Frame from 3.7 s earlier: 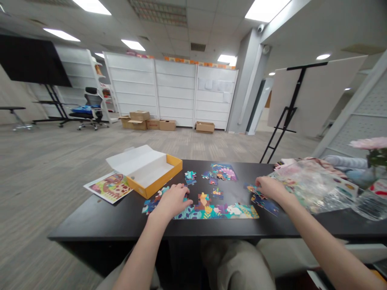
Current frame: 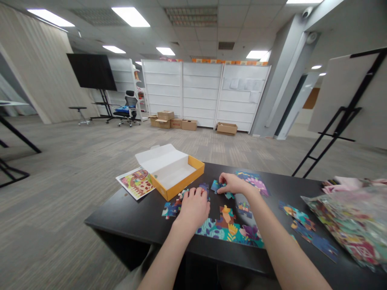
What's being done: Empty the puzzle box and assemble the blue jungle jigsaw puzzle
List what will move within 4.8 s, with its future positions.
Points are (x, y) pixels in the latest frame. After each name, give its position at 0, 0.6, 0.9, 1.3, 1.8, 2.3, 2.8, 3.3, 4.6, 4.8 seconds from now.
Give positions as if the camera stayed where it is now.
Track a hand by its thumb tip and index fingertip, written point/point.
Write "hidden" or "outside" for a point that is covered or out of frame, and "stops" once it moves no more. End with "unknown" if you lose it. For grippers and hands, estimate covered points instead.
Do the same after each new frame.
blue and teal puzzle piece: (216, 186) (222, 181) (273, 202) (293, 212) hidden hidden hidden hidden hidden hidden
navy patterned puzzle piece: (236, 187) (236, 187) (236, 187) (236, 187) (236, 187) (228, 188) (247, 179) (285, 195) hidden hidden
orange and navy puzzle piece: hidden hidden hidden hidden hidden hidden (253, 188) (253, 188) (253, 189) (273, 186)
right hand: (219, 193)/(221, 184) (224, 184)/(227, 183) (273, 200)/(278, 202) (300, 218)/(304, 216) (247, 187)/(244, 187) (230, 191)/(225, 184) (249, 178)/(244, 176) (290, 193)/(281, 192) (251, 190)/(254, 190) (268, 186)/(274, 187)

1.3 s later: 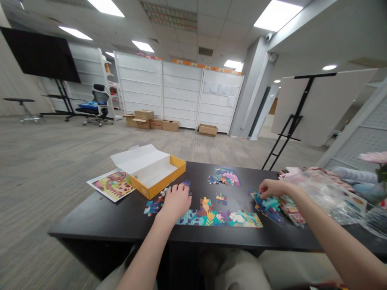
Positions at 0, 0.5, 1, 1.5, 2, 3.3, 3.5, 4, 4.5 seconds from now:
navy patterned puzzle piece: (213, 180) (213, 180) (207, 183) (222, 173) (252, 184) hidden hidden hidden hidden
orange and navy puzzle piece: hidden hidden hidden (224, 178) (224, 178) (226, 180) (242, 177) (248, 179) (254, 182)
right hand: (261, 200)/(264, 198) (223, 180)/(221, 180) (209, 185)/(205, 179) (225, 172)/(221, 171) (256, 183)/(250, 182) (226, 183)/(229, 182) (240, 178)/(244, 179) (239, 181)/(240, 180) (222, 202)/(221, 196)

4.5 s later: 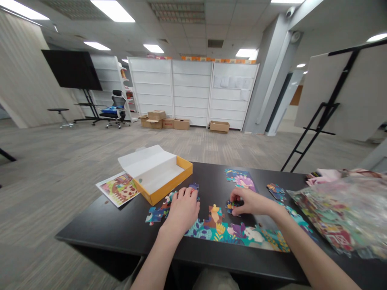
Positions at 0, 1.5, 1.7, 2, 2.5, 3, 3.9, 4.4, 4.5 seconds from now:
pink flower puzzle section: (241, 179) (241, 179) (241, 179) (241, 179) (241, 179) (242, 180) (243, 187) stops
left hand: (197, 201)/(197, 194) (162, 192)/(163, 191) (167, 210)/(168, 201) (169, 214)/(169, 202) (178, 210)/(177, 198) (175, 211)/(171, 206) (207, 227)/(206, 209) (204, 222)/(205, 205) (204, 222)/(205, 205)
right hand: (235, 212)/(233, 204) (267, 182)/(267, 183) (266, 179)/(268, 180) (266, 178)/(266, 179) (269, 174)/(266, 174) (245, 185)/(244, 181) (250, 201)/(244, 192) (252, 205)/(242, 193) (253, 205)/(242, 194)

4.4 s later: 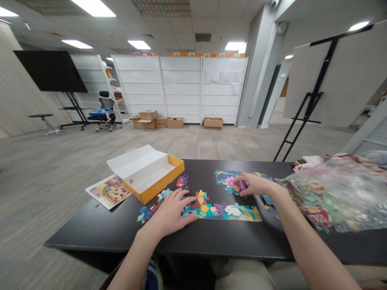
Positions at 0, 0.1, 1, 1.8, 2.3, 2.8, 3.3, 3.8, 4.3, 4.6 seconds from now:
light turquoise puzzle piece: (166, 194) (166, 194) (166, 194) (166, 194) (166, 194) (167, 194) (166, 195) (171, 188) (213, 192) (236, 197)
left hand: (196, 216)/(196, 200) (195, 216)/(196, 200) (196, 217)/(198, 201) (166, 194)/(169, 189) (156, 209)/(156, 203) (167, 199)/(161, 199) (164, 200)/(158, 200) (169, 194)/(165, 186) (211, 201)/(208, 184) (233, 229)/(231, 213)
right hand: (241, 195)/(233, 185) (242, 196)/(233, 186) (244, 194)/(235, 185) (240, 181)/(238, 177) (239, 174)/(239, 176) (238, 175)/(238, 177) (238, 177)/(237, 178) (231, 177)/(231, 179) (219, 194)/(217, 186) (237, 196)/(233, 192)

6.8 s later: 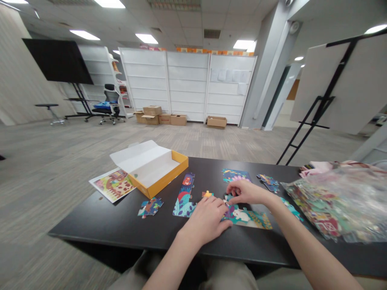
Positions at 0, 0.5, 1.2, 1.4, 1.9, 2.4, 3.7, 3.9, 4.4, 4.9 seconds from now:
teal green puzzle piece: hidden hidden (288, 208) (288, 208) (292, 207) (239, 196) (239, 198) (239, 199) (243, 202) (243, 202)
left hand: (231, 224)/(229, 213) (201, 203)/(202, 202) (228, 217)/(226, 213) (226, 214)/(224, 211) (223, 212)/(220, 209) (216, 202)/(220, 195) (239, 226)/(236, 211) (239, 225)/(236, 211) (244, 226)/(240, 206) (244, 223)/(239, 208)
right hand: (228, 203)/(229, 195) (241, 168)/(242, 171) (292, 183)/(287, 183) (289, 201)/(287, 196) (296, 216)/(291, 205) (246, 199)/(237, 190) (240, 203)/(235, 198) (241, 204)/(235, 196) (252, 176)/(253, 178) (293, 199)/(293, 202)

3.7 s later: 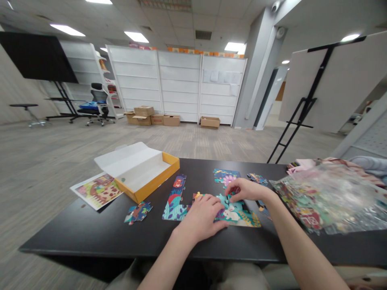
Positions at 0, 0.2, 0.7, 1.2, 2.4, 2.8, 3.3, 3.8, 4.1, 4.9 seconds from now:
right hand: (230, 203)/(226, 198) (232, 204)/(226, 197) (243, 176)/(244, 178) (281, 197)/(281, 199) (231, 184)/(230, 179) (236, 193)/(235, 188) (235, 191)/(237, 191) (236, 192)/(234, 192) stops

